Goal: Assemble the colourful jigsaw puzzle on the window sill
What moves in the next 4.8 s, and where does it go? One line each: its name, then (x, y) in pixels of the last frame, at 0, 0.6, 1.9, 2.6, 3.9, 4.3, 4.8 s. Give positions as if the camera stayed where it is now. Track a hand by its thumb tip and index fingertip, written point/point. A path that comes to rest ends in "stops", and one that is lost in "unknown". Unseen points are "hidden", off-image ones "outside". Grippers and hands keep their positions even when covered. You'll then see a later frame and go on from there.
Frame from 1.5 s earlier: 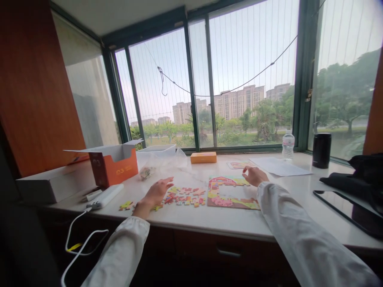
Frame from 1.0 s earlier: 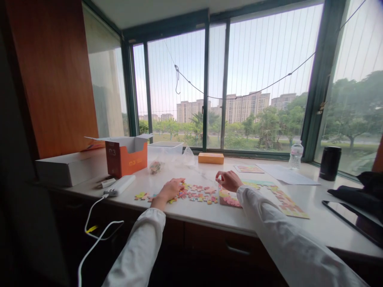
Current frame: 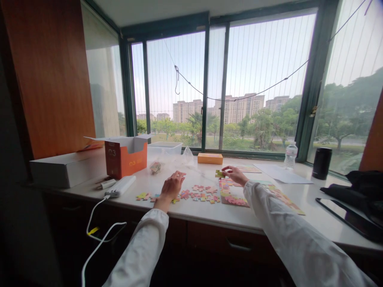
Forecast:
yellow-green jigsaw piece: (220, 174) (264, 176) (260, 183) (261, 183) (263, 183) stops
left hand: (184, 179)/(186, 176) (238, 166)/(239, 166) (260, 186)/(260, 187) (262, 187)/(261, 187) (263, 187)/(260, 188) (262, 186)/(260, 187) (258, 187)/(260, 186)
right hand: (221, 173)/(222, 172) (266, 174)/(264, 174) (261, 183)/(261, 182) (262, 182)/(261, 182) (265, 183)/(262, 180) (264, 183)/(264, 179) (265, 179)/(264, 178)

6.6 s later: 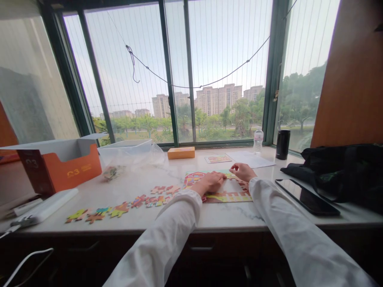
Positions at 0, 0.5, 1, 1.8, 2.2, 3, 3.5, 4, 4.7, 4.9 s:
orange and cream jigsaw piece: hidden hidden hidden hidden (157, 184) (214, 170) (232, 178) stops
left hand: (223, 180)/(227, 179) (212, 168)/(214, 168) (154, 177)/(158, 175) (151, 196)/(158, 184) (150, 187)/(157, 178) (212, 173)/(216, 170) (229, 181)/(235, 181) stops
right hand: (230, 172)/(231, 172) (229, 173)/(230, 172) (230, 170)/(231, 169) (173, 187)/(174, 186) (161, 189)/(161, 181) (220, 178)/(216, 171) (233, 179)/(233, 176) stops

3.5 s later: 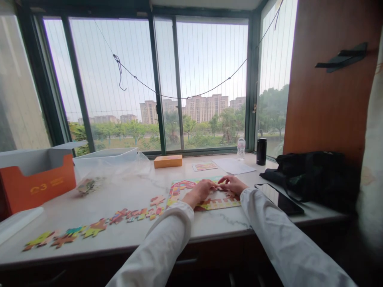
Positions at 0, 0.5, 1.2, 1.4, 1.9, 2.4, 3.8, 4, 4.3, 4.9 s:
left hand: (215, 189)/(220, 188) (213, 190)/(216, 190) (214, 191)/(218, 191) (213, 190)/(218, 190) (215, 192)/(217, 190) (213, 190)/(216, 189) (195, 180)/(203, 176) (185, 178)/(188, 176) (152, 196)/(151, 191) (152, 205)/(155, 193)
right hand: (219, 186)/(219, 184) (220, 187)/(219, 184) (219, 188)/(218, 185) (220, 188)/(219, 184) (217, 187)/(218, 184) (219, 187)/(218, 185) (219, 186)/(218, 185) (219, 186)/(218, 186) (220, 185)/(219, 186) (188, 196)/(187, 192)

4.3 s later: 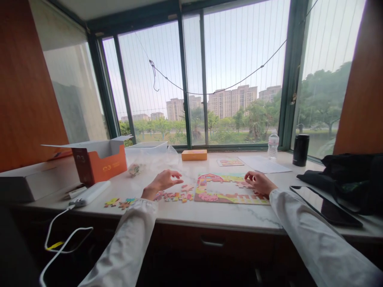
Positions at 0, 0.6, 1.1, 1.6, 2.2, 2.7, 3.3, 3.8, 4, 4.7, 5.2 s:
pink and orange jigsaw piece: (187, 187) (184, 184) (198, 182) (248, 186) (250, 187) (247, 184) hidden hidden hidden hidden hidden
red and yellow patterned jigsaw piece: hidden hidden hidden hidden hidden hidden hidden hidden hidden (191, 191) (225, 182)
left hand: (183, 182)/(181, 178) (183, 190)/(185, 180) (198, 186)/(200, 178) (245, 191)/(246, 187) (247, 192)/(250, 192) (230, 186)/(246, 184) (216, 184)/(225, 183) (168, 203)/(171, 197) (182, 205)/(183, 193) (189, 198)/(195, 186) (224, 191)/(224, 179)
right hand: (246, 180)/(246, 181) (214, 186)/(213, 183) (204, 183)/(203, 180) (252, 182)/(252, 182) (254, 185)/(251, 184) (255, 183)/(250, 183) (255, 181)/(252, 185) (227, 187)/(229, 188) (200, 193)/(200, 193) (192, 190)/(196, 190) (224, 182)/(227, 182)

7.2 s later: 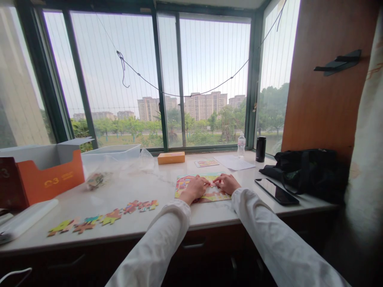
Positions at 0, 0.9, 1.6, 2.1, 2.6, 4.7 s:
pink and white jigsaw piece: (150, 204) (150, 204) (146, 206) (181, 185) (203, 186) (199, 187)
left hand: (208, 185)/(211, 186) (152, 190)/(157, 188) (143, 213)/(146, 197) (179, 189)/(182, 182) (199, 189)/(201, 187) (190, 191)/(198, 184)
right hand: (216, 182)/(214, 183) (216, 180)/(213, 184) (149, 215)/(151, 203) (184, 190)/(184, 184) (204, 188)/(204, 185) (209, 185)/(205, 184)

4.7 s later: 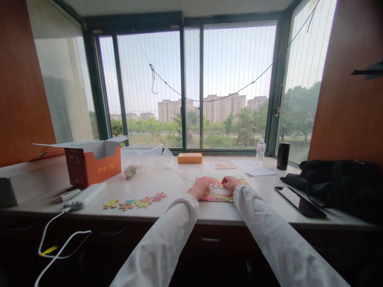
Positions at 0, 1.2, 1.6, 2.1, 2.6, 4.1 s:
pink and red jigsaw piece: (159, 197) (166, 192) (197, 184) (209, 183) stops
left hand: (209, 188)/(215, 183) (163, 197)/(162, 186) (194, 189)/(196, 181) (207, 189)/(209, 180) (206, 187)/(208, 186) (198, 185)/(207, 185)
right hand: (226, 185)/(222, 184) (167, 190)/(168, 189) (199, 182)/(199, 182) (212, 184)/(212, 184) stops

